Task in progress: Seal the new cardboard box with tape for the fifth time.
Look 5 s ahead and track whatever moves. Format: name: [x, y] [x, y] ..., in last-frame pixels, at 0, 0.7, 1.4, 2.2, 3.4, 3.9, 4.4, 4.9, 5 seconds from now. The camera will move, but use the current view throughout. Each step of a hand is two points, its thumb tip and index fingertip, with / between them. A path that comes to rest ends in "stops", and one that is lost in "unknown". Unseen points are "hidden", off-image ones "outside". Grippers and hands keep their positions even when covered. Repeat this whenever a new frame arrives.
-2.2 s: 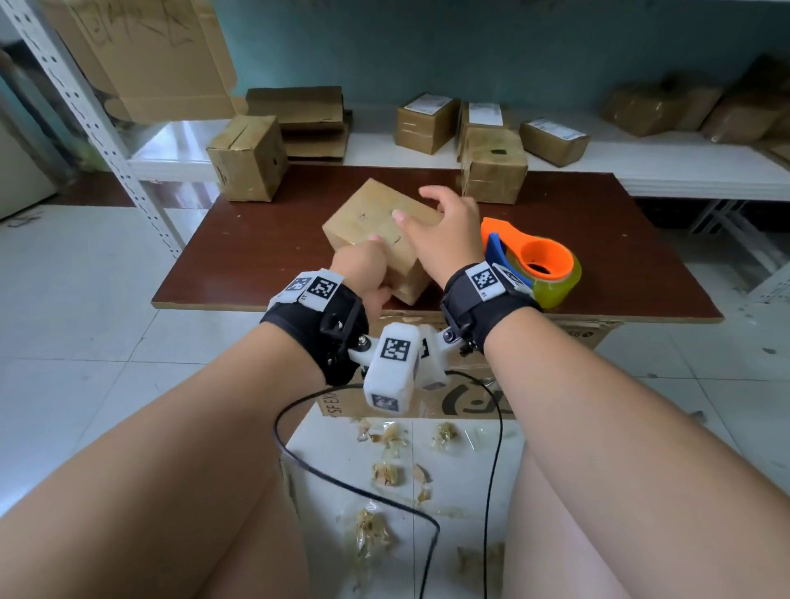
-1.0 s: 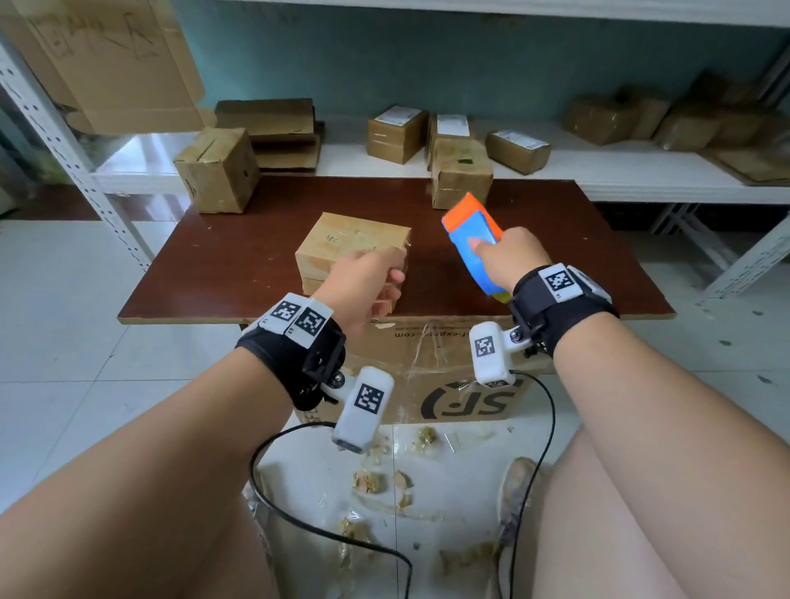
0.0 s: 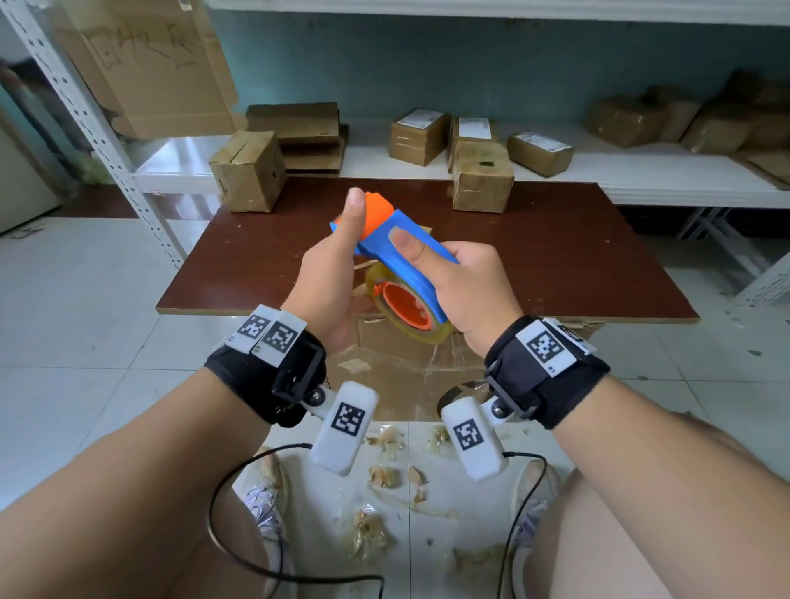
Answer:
orange and blue tape dispenser: [402, 269] [412, 290] [413, 286] [540, 304] [536, 275] stops
strip of clear tape: hidden hidden hidden [351, 264] [436, 336] [411, 294] [405, 250] [388, 219] [377, 217]
left hand: [361, 193]/[397, 232] [369, 268]/[379, 273] [367, 254]/[379, 257] [214, 224]/[216, 224] [420, 244]/[418, 248] [377, 228]/[378, 231] [335, 197]/[337, 199] [290, 160]/[286, 165] [264, 160]/[274, 165]
right hand: [396, 235]/[455, 284] [406, 281]/[471, 310] [412, 280]/[465, 297] [539, 301]/[561, 304] [468, 226]/[496, 229] [424, 347]/[431, 334] [462, 300]/[476, 308] [472, 264]/[493, 275] [478, 267]/[500, 278]

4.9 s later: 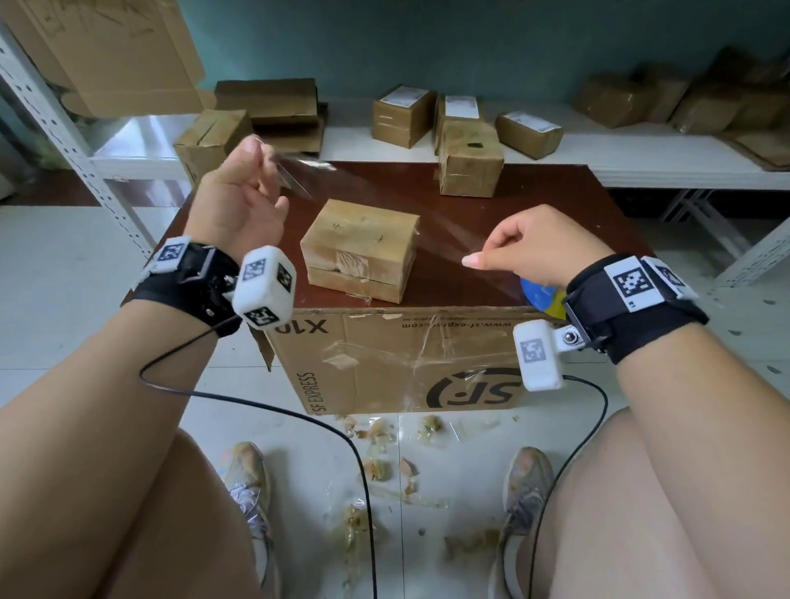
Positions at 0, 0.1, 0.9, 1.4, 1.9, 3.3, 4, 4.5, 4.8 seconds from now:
strip of clear tape: [373, 207] [361, 206] [394, 219] [370, 189] [372, 198] [386, 222] [390, 234] [394, 241] [395, 239]
left hand: [262, 141]/[257, 148] [232, 142]/[244, 147] [257, 216]/[261, 218] [268, 192]/[282, 202] [294, 190]/[294, 187] [259, 221]/[257, 218] [269, 239]/[268, 236] [276, 252]/[277, 249] [303, 248]/[288, 254]
right hand: [464, 256]/[487, 267] [470, 258]/[493, 270] [506, 211]/[512, 222] [463, 171]/[446, 179] [437, 172]/[443, 173] [493, 203]/[507, 223] [497, 212]/[509, 232] [489, 229]/[499, 246] [471, 242]/[487, 254]

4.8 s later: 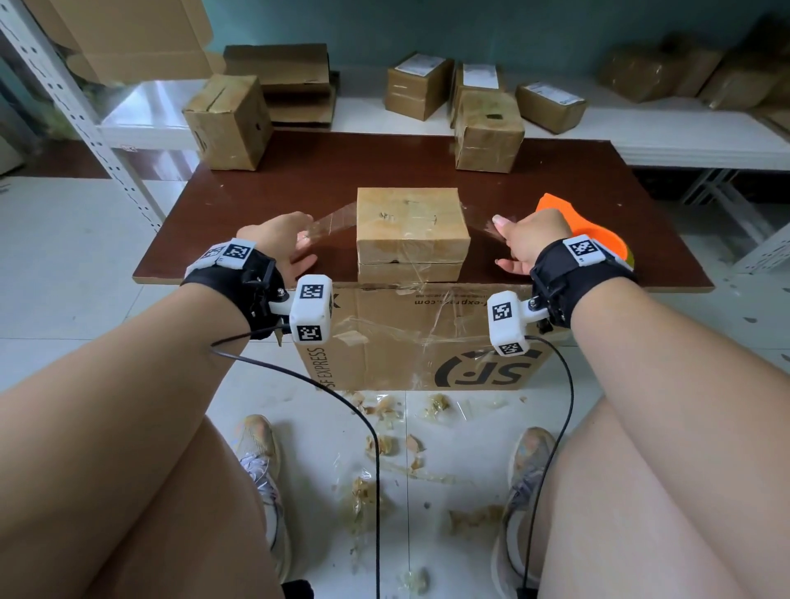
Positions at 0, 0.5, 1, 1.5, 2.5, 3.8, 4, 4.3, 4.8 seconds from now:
small taped cardboard box: [412, 235] [412, 235] [410, 236] [413, 192] [399, 180] [367, 187] [403, 194] [404, 194] [374, 184]
left hand: [316, 220]/[300, 226] [344, 226]/[333, 231] [343, 237]/[344, 237] [350, 207]/[351, 202] [338, 160]/[356, 190] [266, 146]/[340, 163] [350, 127]/[364, 169] [422, 151]/[382, 156] [332, 127]/[302, 170]
right hand: [488, 216]/[503, 230] [473, 241]/[477, 248] [480, 252]/[480, 265] [482, 235]/[466, 232] [473, 213]/[438, 218] [410, 184]/[428, 188] [387, 208]/[450, 205] [417, 190]/[464, 213] [357, 214]/[417, 163]

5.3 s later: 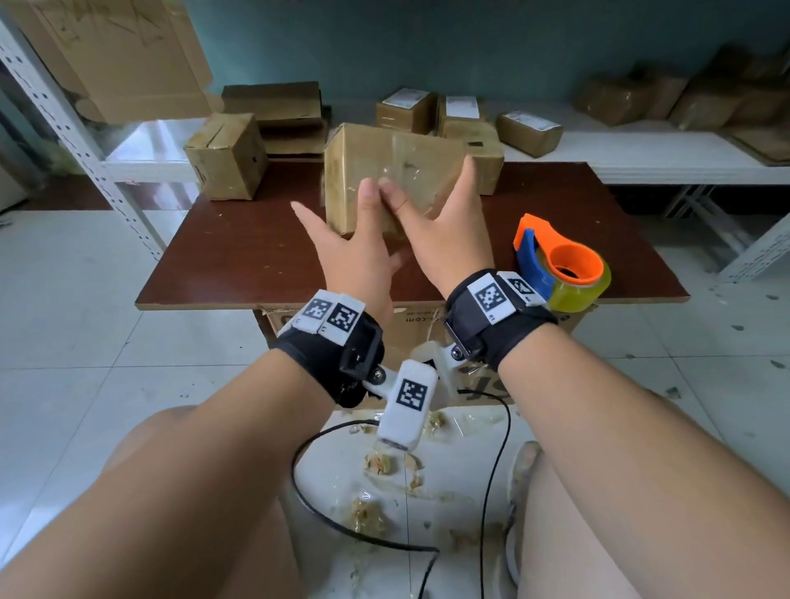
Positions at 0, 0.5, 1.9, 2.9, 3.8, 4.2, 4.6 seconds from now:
small taped cardboard box: [393, 180] [387, 194] [364, 196] [387, 202] [371, 216] [378, 197] [386, 200]
left hand: [362, 184]/[300, 207] [344, 182]/[334, 188] [380, 160]/[330, 186] [388, 182]/[357, 199] [352, 177]/[325, 161] [361, 170]/[344, 181] [363, 189]/[352, 161]
right hand: [390, 179]/[468, 153] [385, 196]/[446, 151] [406, 174]/[419, 156] [395, 212]/[450, 175] [362, 253]/[413, 221] [383, 206]/[417, 182] [430, 189]/[427, 176]

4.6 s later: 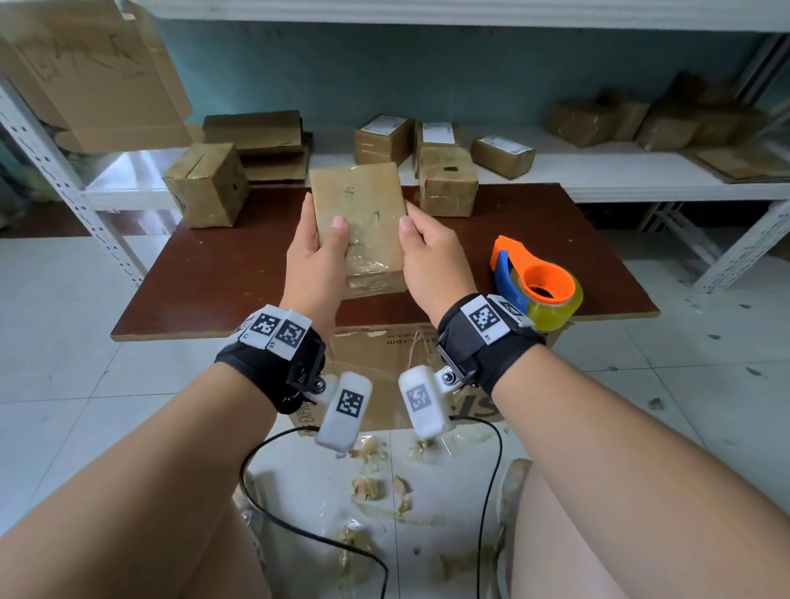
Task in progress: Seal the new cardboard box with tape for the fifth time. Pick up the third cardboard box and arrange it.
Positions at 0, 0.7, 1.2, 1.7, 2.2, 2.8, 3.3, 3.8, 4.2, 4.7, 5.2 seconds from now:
small taped cardboard box: [359, 228] [381, 233] [370, 276] [372, 277] [364, 225] [361, 186] [374, 177] stops
cardboard box with torn holes: [206, 184] [206, 184] [206, 184] [206, 184] [206, 184] [206, 184] [206, 184] [206, 184] [206, 184] [224, 184] [367, 223]
left hand: [336, 219]/[326, 192] [332, 212]/[350, 220] [339, 230]/[351, 269] [296, 235]/[318, 266] [337, 221]/[330, 219] [342, 175]/[342, 188] [350, 176]/[361, 184] [316, 236]/[315, 241] [174, 186]/[173, 187] [208, 173]/[207, 179] [349, 222]/[348, 226]
right hand: [401, 217]/[400, 204] [413, 216]/[429, 207] [383, 265]/[404, 250] [418, 225]/[429, 251] [380, 205]/[400, 214] [365, 156]/[383, 177] [380, 171]/[394, 184] [343, 223]/[349, 225] [222, 188]/[236, 189] [221, 181]/[238, 186] [376, 221]/[377, 226]

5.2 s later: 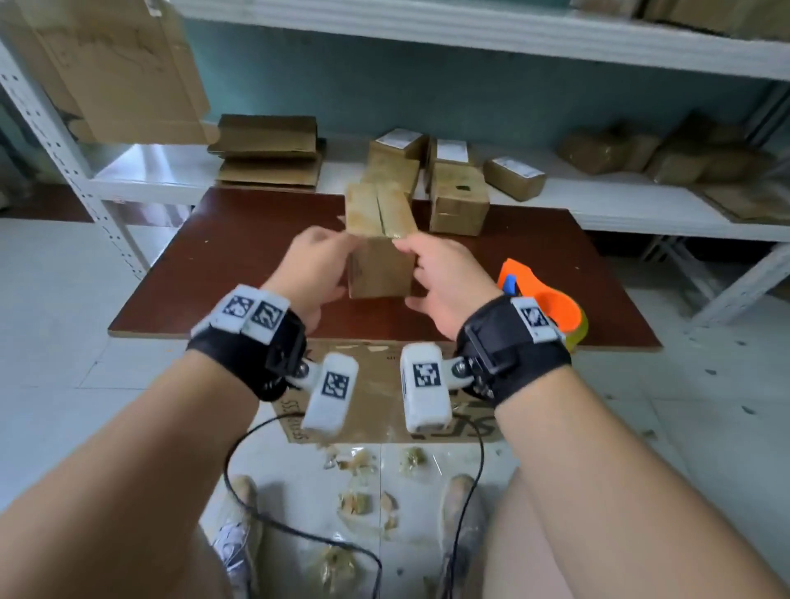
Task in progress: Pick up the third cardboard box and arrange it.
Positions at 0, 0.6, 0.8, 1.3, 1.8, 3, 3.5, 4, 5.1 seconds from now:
cardboard box with torn holes: [379, 240] [393, 271] [389, 259] [370, 295] [372, 291] [381, 300] [377, 302] stops
left hand: [362, 238]/[361, 242] [383, 271]/[409, 270] [379, 256]/[396, 257] [348, 267]/[343, 249] [358, 267]/[341, 249] [367, 280]/[358, 274] [373, 280]/[345, 260] [370, 287]/[331, 258] [392, 285]/[342, 280]
right hand: [389, 240]/[390, 244] [405, 232]/[407, 267] [417, 234]/[404, 262] [419, 244]/[421, 286] [394, 265]/[407, 245] [384, 273]/[424, 252] [394, 249]/[419, 254] [407, 264]/[413, 274] [420, 244]/[406, 279]

